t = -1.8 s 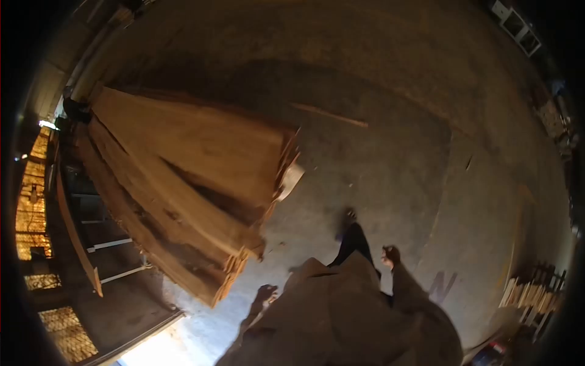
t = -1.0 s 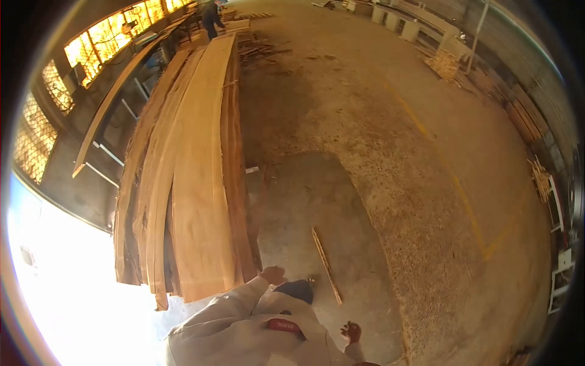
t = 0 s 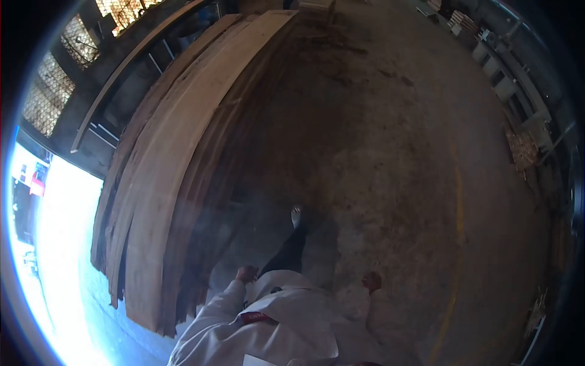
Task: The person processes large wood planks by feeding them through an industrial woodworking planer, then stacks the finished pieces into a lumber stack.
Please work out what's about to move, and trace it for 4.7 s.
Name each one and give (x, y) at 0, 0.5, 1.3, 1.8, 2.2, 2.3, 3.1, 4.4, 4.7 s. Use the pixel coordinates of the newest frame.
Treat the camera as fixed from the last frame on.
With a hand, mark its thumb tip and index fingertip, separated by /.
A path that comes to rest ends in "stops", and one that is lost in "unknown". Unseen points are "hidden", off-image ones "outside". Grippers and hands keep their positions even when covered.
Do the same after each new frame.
long wood plank: (121, 68) (121, 68) (121, 68) (121, 68) (121, 68) (121, 68) (121, 68) outside outside
left hand: (258, 272)/(257, 272) (267, 150)/(264, 153) (308, 67)/(306, 71) (296, 25)/(295, 28) (311, 23)/(310, 26) (312, 20)/(311, 23) (283, 11)/(282, 13) outside/(211, 0) outside/(206, 1)
right hand: (367, 272)/(366, 272) (370, 172)/(370, 174) (366, 54)/(367, 57) (357, 37)/(359, 38) (343, 16)/(344, 17) (341, 12)/(341, 13) (303, 1)/(303, 2) outside outside

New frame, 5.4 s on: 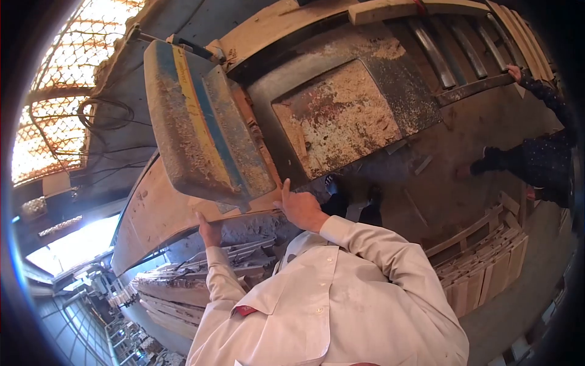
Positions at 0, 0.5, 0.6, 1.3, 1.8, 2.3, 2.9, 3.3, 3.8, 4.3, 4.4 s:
long wood plank: (163, 209) (160, 224) (161, 224) (150, 231) (150, 214) (156, 225) (150, 228) (149, 227) (158, 201) (170, 197) (173, 197)
left hand: (209, 214)/(204, 210) (191, 213)/(194, 212) (195, 214)/(196, 214) (204, 214)/(198, 214) (205, 220)/(203, 223) (201, 215)/(200, 216) (204, 209)/(193, 206) (207, 210)/(196, 208) (200, 214)/(194, 213) (187, 219)/(197, 221) (186, 220)/(198, 220)
right hand: (279, 206)/(290, 182) (400, 116)/(408, 104) (415, 96)/(428, 84) (412, 89)/(428, 81) (406, 84)/(420, 75) (418, 88)/(429, 80) (419, 84)/(428, 79) stops

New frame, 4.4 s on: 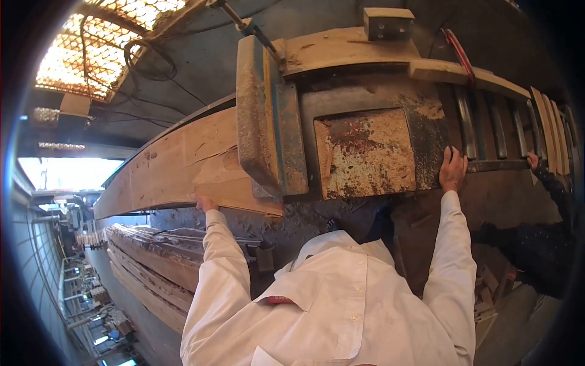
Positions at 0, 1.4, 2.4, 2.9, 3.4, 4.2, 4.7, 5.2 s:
long wood plank: (187, 167) (185, 167) (189, 171) (204, 165) (197, 167) (191, 186) (191, 170) (206, 157)
small wood scrap: hidden hidden hidden (382, 100) (373, 97) (318, 251) hidden hidden
left hand: (192, 193)/(202, 197) (233, 202)/(240, 203) (277, 203)/(284, 204) (323, 198)/(329, 198) (324, 199)/(330, 199) (306, 252)/(307, 246) (204, 216)/(216, 209) (203, 194)/(209, 194)
right hand: (448, 149)/(453, 147) (327, 102)/(321, 89) (402, 191)/(397, 189) (388, 92)/(389, 92) (375, 85)/(381, 83) (330, 246)/(326, 233) (376, 198)/(369, 199) (392, 192)/(386, 192)

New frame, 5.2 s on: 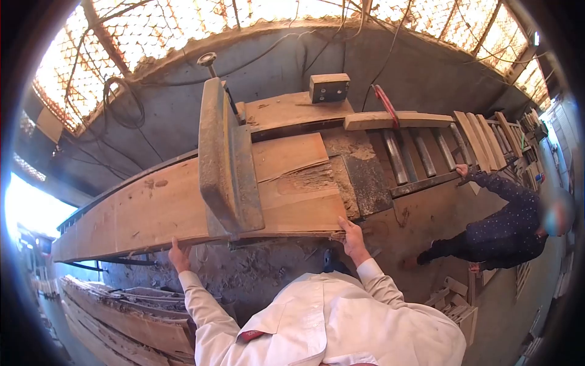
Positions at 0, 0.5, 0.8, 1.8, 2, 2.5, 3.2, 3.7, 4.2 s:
left hand: (173, 237)/(178, 239) (198, 233)/(203, 233) (201, 233)/(206, 235) (181, 239)/(186, 236) stops
right hand: (341, 218)/(336, 220) (374, 206)/(364, 210) (370, 207)/(370, 212) (374, 196)/(375, 195) (373, 196)/(374, 195) (372, 196)/(374, 193) (372, 196)/(374, 196) (370, 195)/(373, 195) (362, 199)/(369, 197)

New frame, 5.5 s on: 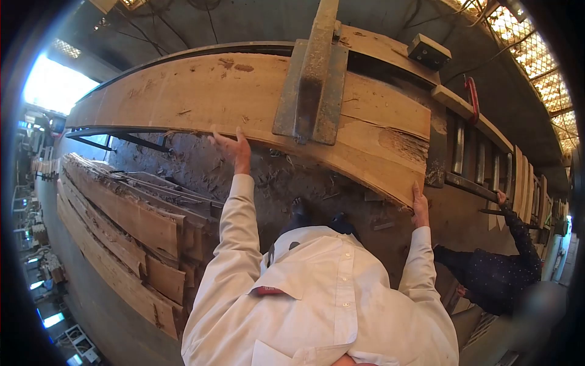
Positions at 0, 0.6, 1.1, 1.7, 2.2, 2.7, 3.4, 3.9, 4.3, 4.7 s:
long wood plank: (238, 96) (232, 92) (228, 93) (198, 97) stops
short cracked wood slab: hidden hidden hidden (349, 206) (382, 210) (449, 176) (468, 171) (464, 172) (461, 171) (458, 167)
long thin wood strip: hidden hidden hidden (226, 152) (251, 206) (349, 197) (377, 186) (374, 211) (323, 239) (245, 290)
left hand: (237, 129)/(210, 133) (242, 112)/(216, 124) (240, 114)/(214, 127) (227, 145)/(219, 145) (242, 194)/(247, 196) (351, 190)/(350, 190) (386, 188)/(386, 192) (380, 217)/(370, 213) (287, 270)/(273, 272) (246, 308)/(241, 312)
right hand: (416, 183)/(408, 188) (417, 185)/(412, 188) (414, 208)/(407, 210) (365, 276)/(362, 273) (418, 272)/(413, 271) (478, 215)/(474, 219) (437, 168)/(452, 159) (429, 164)/(444, 154) (430, 159)/(445, 151) (429, 157)/(444, 150)

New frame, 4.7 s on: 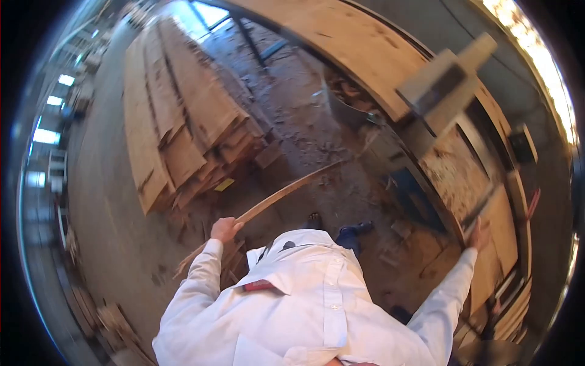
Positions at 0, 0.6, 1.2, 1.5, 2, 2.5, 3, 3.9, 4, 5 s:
long wood plank: (343, 41) (343, 41) (343, 41) (343, 41) (354, 26) (336, 24) stops
short cracked wood slab: (494, 242) (496, 246) (491, 246) (488, 245) (486, 241) (477, 244) (463, 227) (469, 175) stops
long thin wood strip: (256, 209) (243, 216) hidden hidden hidden hidden hidden hidden hidden hidden
left hand: (243, 224)/(234, 225) (256, 267)/(250, 272) (298, 189)/(293, 185) (369, 94)/(362, 93) (369, 77)/(363, 79) (346, 78)/(344, 87) (437, 227)/(431, 233) (440, 168)/(431, 182) (440, 168)/(431, 181) (337, 183)/(332, 186)
right hand: (479, 217)/(491, 222) (479, 218)/(490, 224) (482, 277)/(485, 286) (479, 300)/(474, 308) (473, 297)/(469, 302) (464, 293)/(459, 291) (450, 283)/(450, 280) (468, 227)/(462, 234) stops

